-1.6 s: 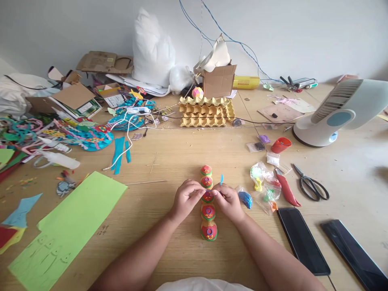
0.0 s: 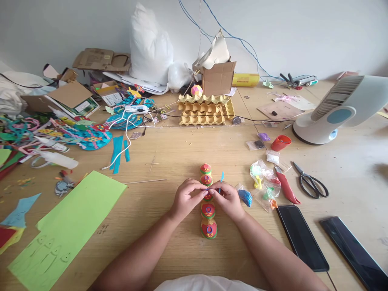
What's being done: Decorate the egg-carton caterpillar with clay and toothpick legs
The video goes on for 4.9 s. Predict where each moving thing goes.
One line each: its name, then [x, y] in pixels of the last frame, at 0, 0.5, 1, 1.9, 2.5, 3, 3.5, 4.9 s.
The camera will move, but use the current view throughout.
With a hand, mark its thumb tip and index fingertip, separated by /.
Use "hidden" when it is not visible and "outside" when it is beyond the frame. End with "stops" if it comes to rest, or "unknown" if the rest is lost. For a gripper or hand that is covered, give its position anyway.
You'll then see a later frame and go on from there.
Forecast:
colorful egg-carton caterpillar: [208, 202] [208, 201] [208, 205] [207, 220] stops
left hand: [207, 191]/[207, 189] [195, 180]/[197, 172] [196, 181]/[201, 176] [203, 185]/[205, 187] [201, 181]/[203, 183] [202, 180]/[203, 181] [202, 178]/[203, 179] [193, 178]/[200, 181]
right hand: [209, 190]/[208, 191] [215, 182]/[213, 183] [213, 183]/[211, 184] [211, 185]/[209, 186] [209, 186]/[207, 185] [211, 181]/[206, 180] [211, 180]/[206, 178] [217, 181]/[211, 185]

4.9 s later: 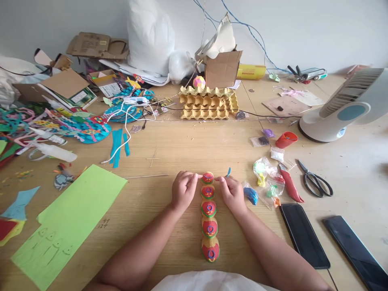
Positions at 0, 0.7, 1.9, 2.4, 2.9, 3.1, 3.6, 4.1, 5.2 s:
left hand: [195, 175]/[202, 177] [197, 176]/[204, 176] [199, 177]/[206, 174] [200, 177]/[206, 174] [201, 177]/[207, 174] [200, 177]/[207, 174] [202, 179]/[208, 174] [205, 182]/[208, 173] [206, 182]/[208, 174]
right hand: [220, 178]/[213, 182] [218, 178]/[211, 180] [217, 178]/[209, 176] [217, 177]/[209, 175] [216, 177]/[209, 175] [216, 177]/[208, 175] [214, 177]/[208, 175] [214, 177]/[208, 175] [219, 178]/[216, 169]

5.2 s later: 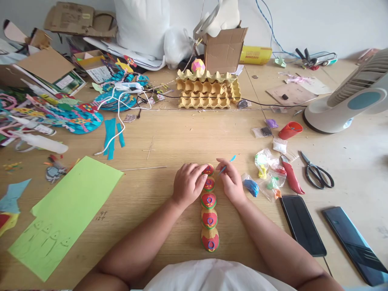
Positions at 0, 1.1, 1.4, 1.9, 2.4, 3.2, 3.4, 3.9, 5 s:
blue plastic sculpting tool: [228, 164] [224, 168] [224, 168] stops
right hand: [220, 170]/[216, 161] [220, 165]/[215, 167] [219, 166]/[214, 167] [219, 166]/[213, 167] [218, 166]/[213, 168] [217, 167]/[212, 168] stops

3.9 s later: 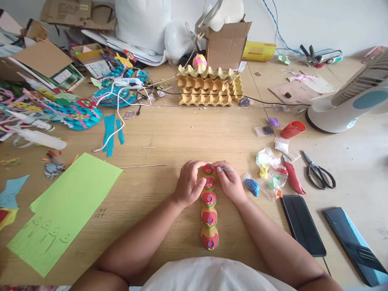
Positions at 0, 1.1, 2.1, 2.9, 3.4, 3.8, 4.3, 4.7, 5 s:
left hand: [205, 180]/[207, 164] [205, 179]/[207, 164] [205, 179]/[208, 164] [206, 178]/[208, 164] [205, 178]/[207, 164] [205, 178]/[208, 164] [203, 177]/[206, 164] [195, 169]/[199, 166] [198, 169]/[201, 167]

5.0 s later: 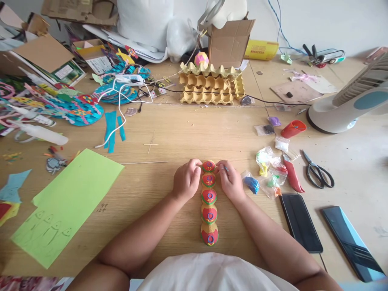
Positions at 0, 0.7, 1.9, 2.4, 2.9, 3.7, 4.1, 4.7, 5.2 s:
colorful egg-carton caterpillar: [209, 202] [209, 186] stops
blue plastic sculpting tool: [226, 171] [227, 171] [233, 165] [245, 171] [243, 168] [241, 163] [242, 164] [236, 175] [238, 178]
small bag of blue clay: [251, 184] [251, 184] [251, 184] [248, 181] [246, 179] [231, 178] [231, 179] [223, 186] [224, 185]
left hand: [199, 167]/[202, 165] [198, 165]/[199, 162] [197, 164]/[198, 160] [198, 165]/[199, 158] [199, 166]/[199, 158] [199, 166]/[201, 162] [205, 172]/[207, 171] [216, 185]/[215, 185] [217, 184]/[217, 185]
right hand: [220, 166]/[215, 167] [222, 165]/[217, 166] [229, 163]/[223, 168] [238, 168]/[241, 168] [244, 182]/[251, 179] [221, 179]/[232, 178] [220, 180]/[231, 178] [222, 187]/[220, 189] [226, 187]/[222, 190]

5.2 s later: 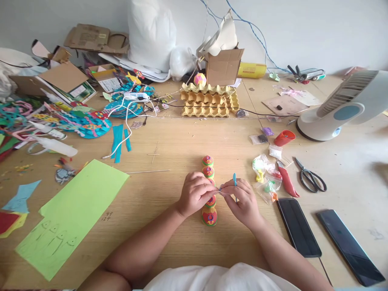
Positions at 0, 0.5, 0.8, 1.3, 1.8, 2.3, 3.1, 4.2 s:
small bag of blue clay: [222, 190] [222, 190] [221, 189] [221, 190] [221, 191] [221, 192] [224, 194] [249, 182]
left hand: [217, 189]/[217, 190] [216, 189]/[218, 189] [215, 188]/[216, 189] [217, 191]/[218, 191] [218, 193]/[220, 192] [217, 190]/[218, 189] [216, 189]/[216, 189] [196, 174]/[199, 168]
right hand: [225, 192]/[221, 194] [223, 192]/[223, 194] [225, 192]/[224, 193] [223, 194]/[223, 196] [222, 196]/[221, 197] [225, 194]/[223, 196] [227, 192]/[224, 194] [250, 174]/[249, 178]

